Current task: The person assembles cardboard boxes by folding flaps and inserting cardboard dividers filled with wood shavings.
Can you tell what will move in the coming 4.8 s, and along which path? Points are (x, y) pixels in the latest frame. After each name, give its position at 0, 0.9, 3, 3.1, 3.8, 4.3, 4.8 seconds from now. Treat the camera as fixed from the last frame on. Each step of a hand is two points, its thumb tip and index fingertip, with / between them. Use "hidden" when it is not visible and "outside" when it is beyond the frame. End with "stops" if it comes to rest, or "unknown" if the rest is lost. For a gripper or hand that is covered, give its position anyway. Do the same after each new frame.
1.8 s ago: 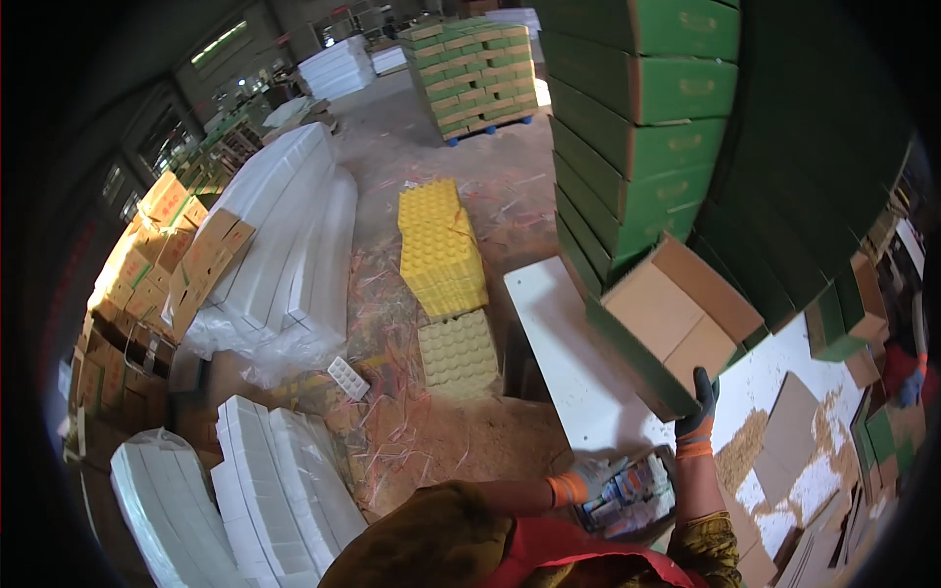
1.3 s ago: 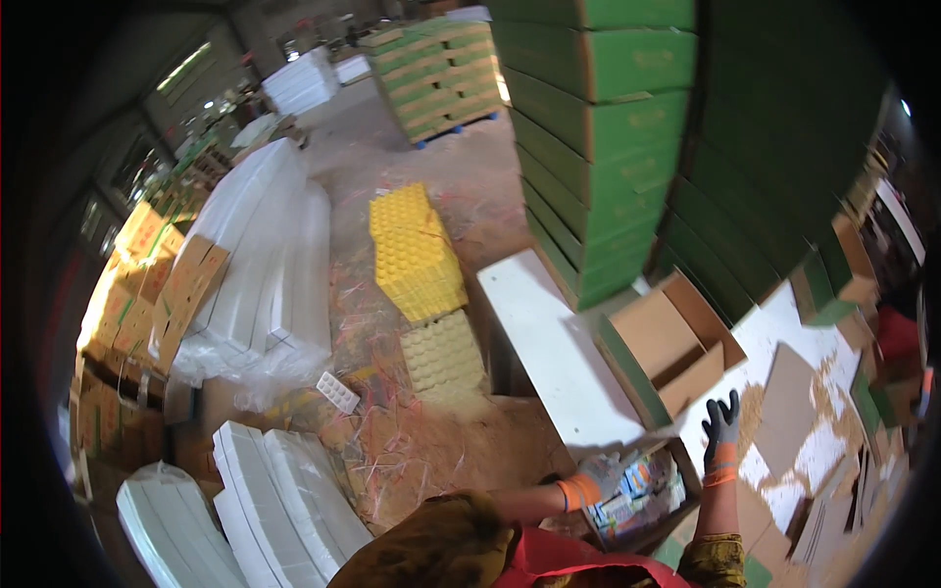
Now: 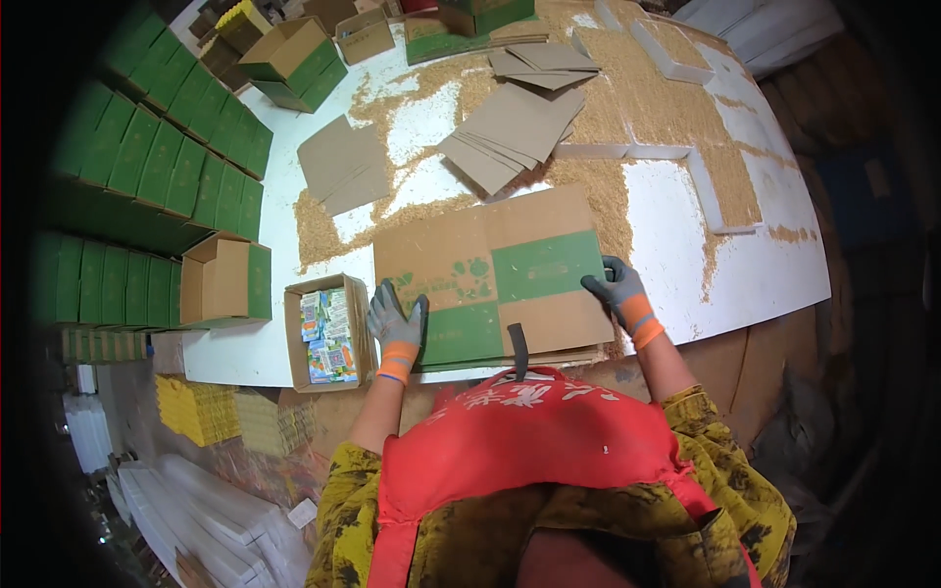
green and brown cardboard box: (493, 279) (444, 311) (444, 274) (448, 271) (484, 282) (441, 304) (453, 289)
left hand: (423, 301)/(381, 280) (376, 270)/(370, 252) (366, 269)/(388, 249) (371, 268)/(393, 249) (385, 253)/(375, 240) (369, 258)/(361, 244) (384, 239)/(375, 230)
right hand: (587, 281)/(595, 261) (533, 358)/(548, 330) (555, 323)/(547, 273) (554, 324)/(547, 277) (585, 309)/(570, 282) (746, 226)/(747, 240) (758, 243)/(754, 226)

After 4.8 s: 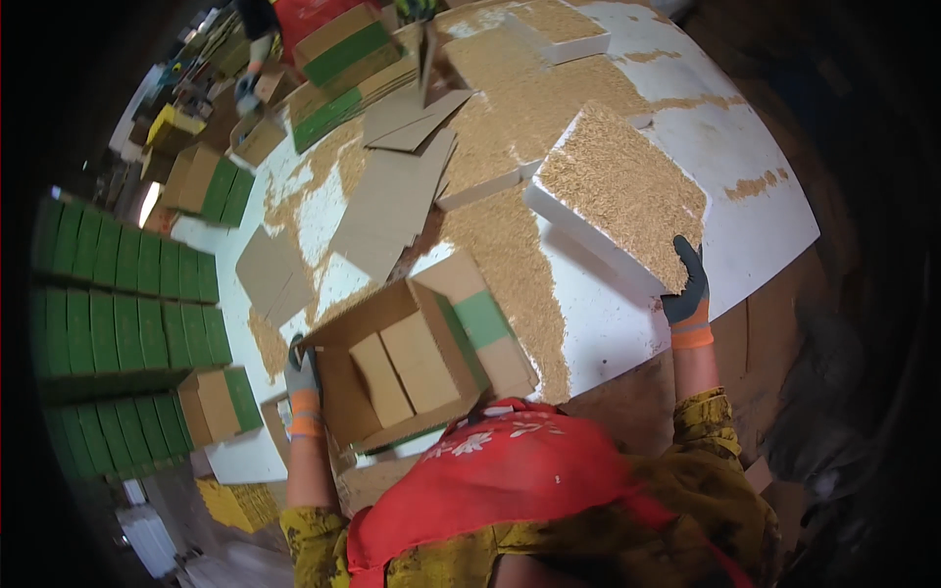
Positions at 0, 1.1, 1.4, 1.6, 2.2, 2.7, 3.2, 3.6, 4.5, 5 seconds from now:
green and brown cardboard box: (391, 367) (408, 351) (391, 378) (391, 378) (391, 378) (391, 378) (391, 373) (417, 349) (240, 338) (219, 394)
white foam tray of shavings: (617, 198) (415, 352) (400, 374) (400, 374) (400, 374) (400, 374) hidden hidden hidden hidden
brown cardboard divider sheet: (394, 198) (394, 198) (394, 198) (388, 197) (369, 194) (401, 359) (400, 367) (433, 339) (303, 363) (251, 371)
left hand: (313, 346)/(306, 337) (304, 371)/(296, 361) (333, 453)/(312, 446) (324, 454)/(310, 451) (284, 454)/(284, 450) (344, 417)/(310, 391) (323, 390)/(332, 366) (393, 379)/(364, 369) (198, 444)/(201, 433) (224, 445)/(230, 422)
right hand: (689, 243)/(685, 216) (467, 333)/(475, 314) (400, 331)/(407, 311) (407, 230)/(399, 182) (424, 194)/(420, 182) (461, 372)/(470, 328) (434, 383)/(413, 364) (468, 346)/(476, 308) (284, 346)/(281, 340) (239, 374)/(243, 365)

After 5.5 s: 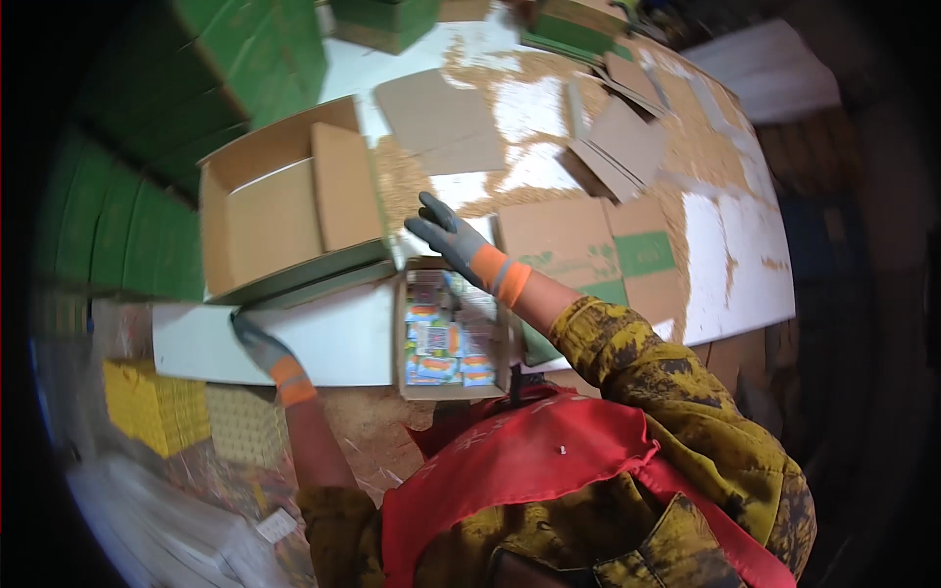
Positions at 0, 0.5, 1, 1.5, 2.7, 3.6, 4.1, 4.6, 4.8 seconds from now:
green and brown cardboard box: (588, 265) (604, 263) (712, 246) (735, 267) (686, 281) (705, 263) (636, 285) (631, 291) (629, 292)
white foam tray of shavings: hidden (709, 169) (709, 169) (709, 169) (709, 169) (709, 169) (709, 169) (705, 179) (720, 230)
left hand: (246, 324)/(237, 315) (568, 310)/(544, 277) (618, 247)/(617, 195) (661, 294)/(635, 268) (625, 286)/(616, 260) (528, 257)/(552, 235) (568, 252)/(558, 248) (567, 260)/(552, 264) (560, 256)/(551, 260)
right hand: (413, 227)/(428, 197) (642, 265)/(656, 250) (716, 249)/(706, 235) (708, 275)/(724, 230) (678, 309)/(682, 265) (732, 269)/(725, 239) (712, 252)/(701, 235) (704, 202)/(708, 192) (722, 271)/(724, 259)

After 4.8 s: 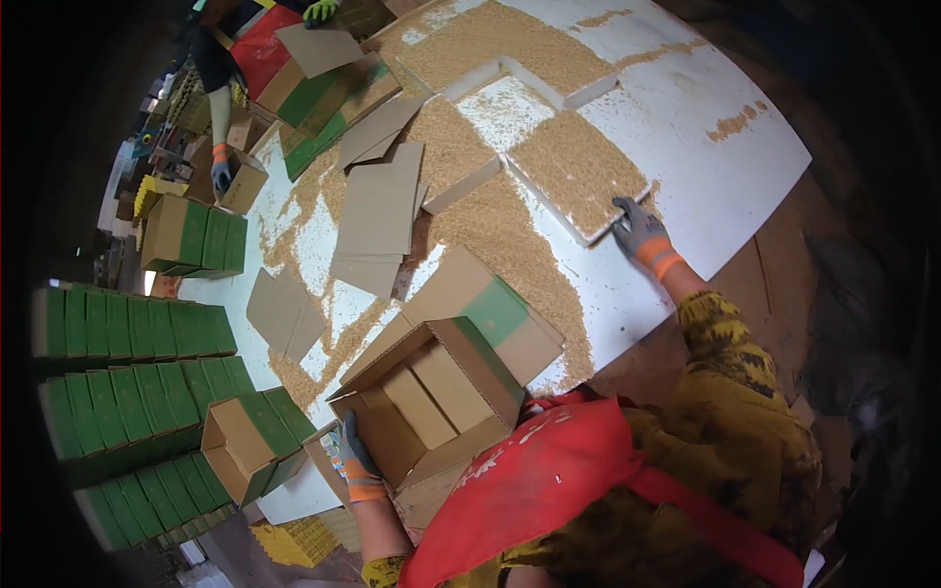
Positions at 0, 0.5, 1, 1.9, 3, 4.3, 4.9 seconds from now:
green and brown cardboard box: (423, 404) (424, 400) (393, 423) (423, 404) (423, 404) (372, 377) (221, 449)
white foam tray of shavings: (578, 176) (664, 272) (449, 369) (438, 393) (438, 393) hidden hidden
brown cardboard divider sheet: (379, 203) (379, 203) (379, 203) (379, 203) (349, 293) (384, 377) (228, 456)
left hand: (350, 414)/(362, 407) (347, 407)/(365, 398) (349, 392)/(364, 372) (384, 471)/(364, 475) (393, 438)/(359, 415) (318, 463)/(317, 445) (261, 496)/(264, 483)
right hand: (620, 224)/(619, 201) (703, 307)/(701, 288) (548, 377)/(530, 320) (399, 331)/(401, 316) (410, 350)/(347, 357) (397, 338)/(390, 350) (221, 427)/(224, 399)

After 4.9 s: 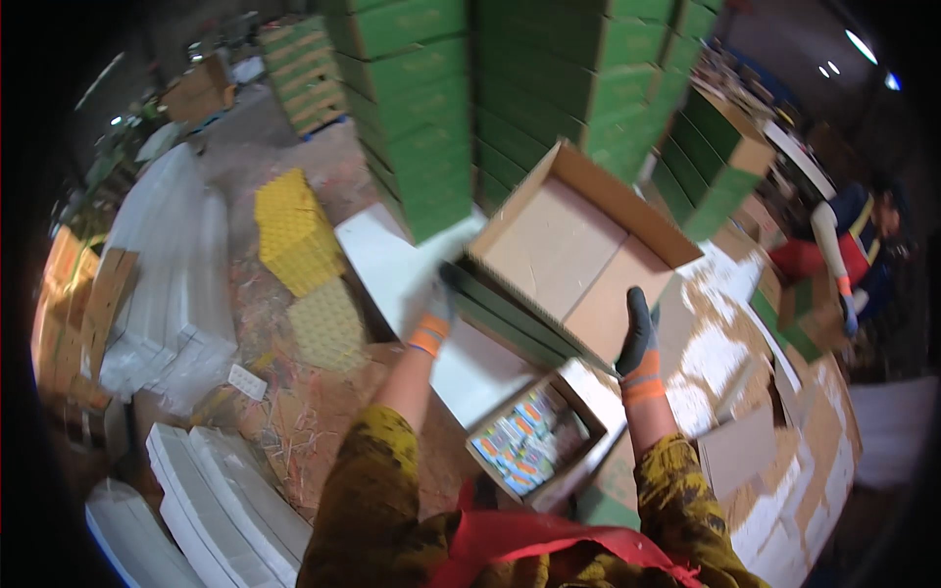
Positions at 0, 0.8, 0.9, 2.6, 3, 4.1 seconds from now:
green and brown cardboard box: (576, 257) (543, 240) stops
green and brown cardboard box: (615, 492) (615, 492) (615, 492) (676, 517) (663, 509) (608, 501)
brown cardboard divider sheet: (573, 272) (534, 242) (534, 242) (534, 242) (534, 242) hidden
left hand: (452, 272)/(457, 266) (578, 434)/(583, 405) (620, 499)/(632, 464) (699, 472)/(685, 452) (680, 505)/(674, 490) (642, 458)/(652, 439)
right hand: (639, 294)/(643, 282) (701, 445)/(718, 434) (713, 483)/(732, 478) outside (678, 561)/(712, 532) outside

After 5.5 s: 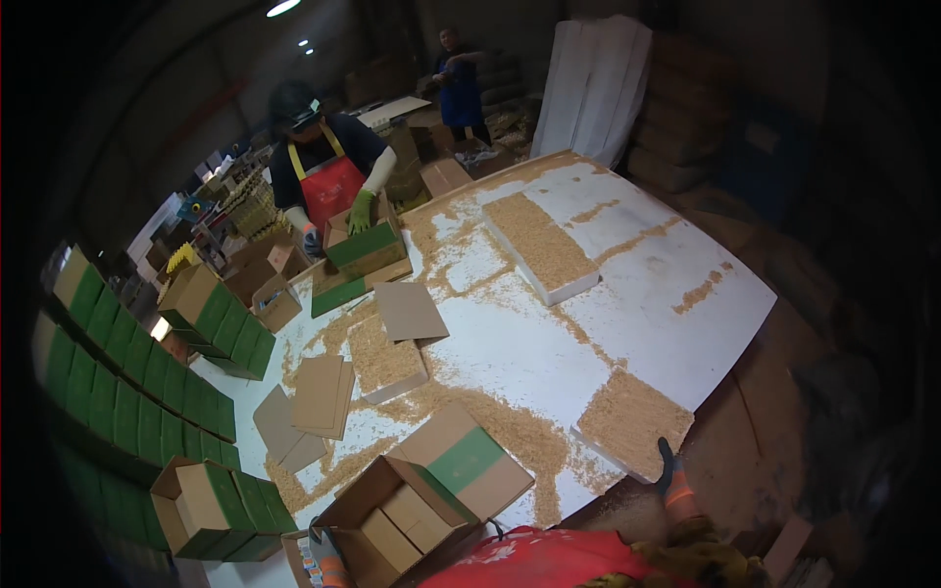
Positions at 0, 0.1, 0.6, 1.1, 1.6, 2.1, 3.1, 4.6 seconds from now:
green and brown cardboard box: (394, 526) (395, 523) (396, 511) (420, 513) (410, 509) stops
white foam tray of shavings: (632, 425) (631, 425) (492, 452) (392, 513) (409, 517) stops
brown cardboard divider sheet: (410, 310) (410, 310) (410, 310) (410, 310) (410, 310) (410, 310) (444, 379) (386, 413)
left hand: (324, 529)/(315, 527) (325, 528)/(317, 523) (336, 510)/(330, 502) (334, 504)/(344, 491) (341, 510)/(343, 501) (335, 519)/(337, 510) (294, 577)/(287, 572) (385, 551)/(375, 535)
right hand: (653, 460)/(668, 437) (660, 448)/(671, 437) (556, 460)/(558, 426) (395, 502)/(418, 448) (438, 507)/(456, 487) (440, 373)/(432, 359) (490, 394)/(492, 375) (439, 435)/(451, 393)

